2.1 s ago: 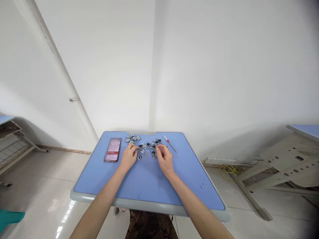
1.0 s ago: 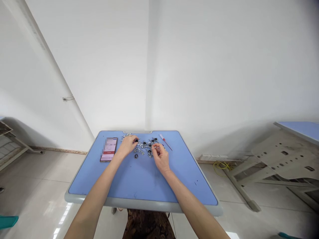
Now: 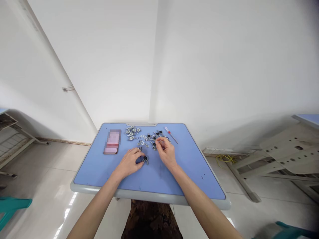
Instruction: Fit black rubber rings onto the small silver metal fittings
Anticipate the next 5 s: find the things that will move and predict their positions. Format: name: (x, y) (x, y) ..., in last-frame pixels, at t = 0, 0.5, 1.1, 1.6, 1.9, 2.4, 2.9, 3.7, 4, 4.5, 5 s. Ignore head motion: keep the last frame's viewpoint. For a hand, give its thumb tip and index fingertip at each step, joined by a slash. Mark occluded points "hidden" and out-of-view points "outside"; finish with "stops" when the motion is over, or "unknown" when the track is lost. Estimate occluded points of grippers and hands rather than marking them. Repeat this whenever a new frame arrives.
dark round ring insert: (140, 149) (140, 149) (140, 149) (139, 147) (141, 148) (142, 148) (142, 148) (142, 145) (142, 143) (142, 151) (144, 158)
left hand: (143, 162)/(146, 157) (143, 162)/(143, 158) (138, 150)/(140, 147) (138, 149)/(141, 147) (141, 150)/(144, 149) (141, 150)/(145, 149) (141, 148)/(143, 150) (144, 147)/(145, 147) (144, 146)/(143, 144) (141, 155)/(144, 150) (142, 161)/(146, 158)
right hand: (157, 141)/(157, 142) (153, 144)/(152, 144) (156, 143)/(154, 143) (152, 146)/(150, 145) (148, 150)/(147, 148) (149, 150)/(146, 148) (148, 146)/(147, 144) (144, 146)/(143, 145) (146, 144)/(146, 146) (148, 154)/(151, 158) (149, 159)/(149, 162)

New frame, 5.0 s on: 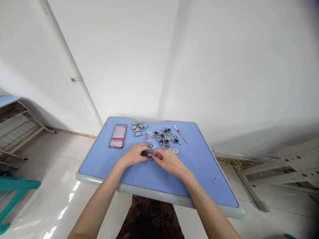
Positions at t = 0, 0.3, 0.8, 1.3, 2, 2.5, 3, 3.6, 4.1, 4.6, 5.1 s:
thin black rubber ring: (152, 146) (152, 146) (152, 146) (151, 145) (148, 146) (148, 147) (151, 149) (152, 152) (151, 153) hidden hidden
left hand: (148, 158)/(152, 155) (149, 158)/(152, 156) (151, 158)/(153, 156) (144, 154)/(150, 151) (147, 143)/(145, 149) (148, 145)/(146, 149) (150, 149)/(148, 153) (149, 155)/(153, 154) (147, 156)/(152, 156) (151, 160)/(153, 156) (151, 158)/(153, 157)
right hand: (155, 156)/(155, 160) (156, 156)/(156, 158) (156, 153)/(155, 155) (154, 146)/(151, 143) (153, 148)/(148, 147) (152, 146)/(150, 146) (152, 149)/(152, 152) (157, 155)/(157, 157) (153, 152)/(153, 156) (158, 151)/(158, 156) (159, 156)/(158, 160)

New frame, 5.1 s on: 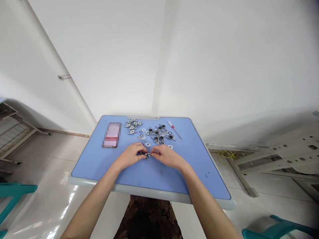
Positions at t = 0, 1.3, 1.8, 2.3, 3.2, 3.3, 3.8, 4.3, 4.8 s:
left hand: (146, 156)/(148, 155) (141, 157)/(147, 153) (146, 156)/(148, 154) (146, 155)/(148, 154) (137, 143)/(139, 142) (135, 141)/(137, 141) (135, 140)/(137, 140) (135, 142)/(139, 142) (135, 142)/(138, 142)
right hand: (153, 153)/(152, 158) (163, 134)/(160, 145) (152, 142)/(155, 147) (152, 143)/(154, 149) (164, 132)/(165, 137) (166, 130)/(167, 136) (168, 129)/(168, 136) (166, 134)/(166, 142) (149, 145)/(151, 140)

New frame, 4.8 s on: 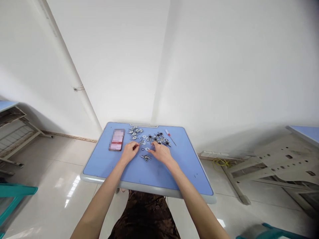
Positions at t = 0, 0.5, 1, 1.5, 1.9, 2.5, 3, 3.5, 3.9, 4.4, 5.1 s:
oval silver flange plate: (147, 149) (147, 149) (147, 149) (146, 147) (147, 147) (145, 148) (148, 142) (148, 143) (146, 143) (146, 152) (146, 156)
left hand: (137, 147)/(140, 147) (140, 147)/(143, 147) (144, 149)/(145, 149) (145, 150)/(145, 148) (144, 147)/(146, 149) (141, 150)/(142, 152) (147, 161)/(148, 165) (147, 160)/(148, 164) (146, 160)/(147, 163) (143, 158)/(144, 162) (143, 159)/(146, 152)
right hand: (149, 149)/(151, 146) (150, 150)/(149, 149) (150, 150)/(149, 148) (148, 149)/(147, 150) (147, 146)/(148, 149) (146, 147)/(147, 150) (149, 142)/(149, 145) (149, 142)/(149, 145) (148, 144)/(148, 147) (149, 153)/(146, 156) (149, 154)/(147, 156)

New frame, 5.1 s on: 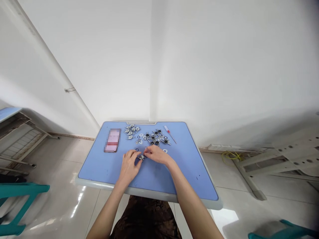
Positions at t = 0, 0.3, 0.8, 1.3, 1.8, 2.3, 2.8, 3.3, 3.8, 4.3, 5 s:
silver metal fitting with black center: (141, 157) (142, 158) (142, 159) (146, 157) (146, 158) (146, 161) (145, 162) (145, 161) (145, 161) (146, 162) (146, 164)
left hand: (139, 160)/(142, 153) (140, 159)/(142, 156) (140, 159)/(141, 158) (145, 156)/(147, 155) (146, 157)/(147, 156) (146, 161)/(145, 160) stops
right hand: (146, 154)/(143, 156) (147, 156)/(145, 159) (147, 160)/(146, 161) (153, 157)/(152, 159) (152, 158)/(152, 160) (153, 160)/(152, 162) (150, 157)/(150, 161) (148, 157)/(150, 160) (148, 157)/(149, 161) (150, 159)/(151, 162) (154, 172)/(149, 170)

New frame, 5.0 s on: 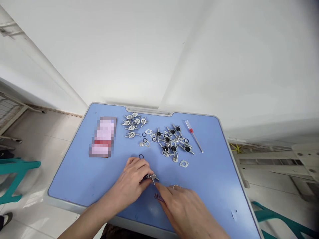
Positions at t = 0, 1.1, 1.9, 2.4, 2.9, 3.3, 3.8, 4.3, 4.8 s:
right hand: (163, 196)/(156, 190) (168, 184)/(168, 181) (168, 177)/(169, 177) (163, 179)/(157, 179) (163, 179)/(157, 179) (162, 176)/(156, 177) (162, 177)/(158, 183) (163, 183)/(161, 188) (163, 182)/(158, 181)

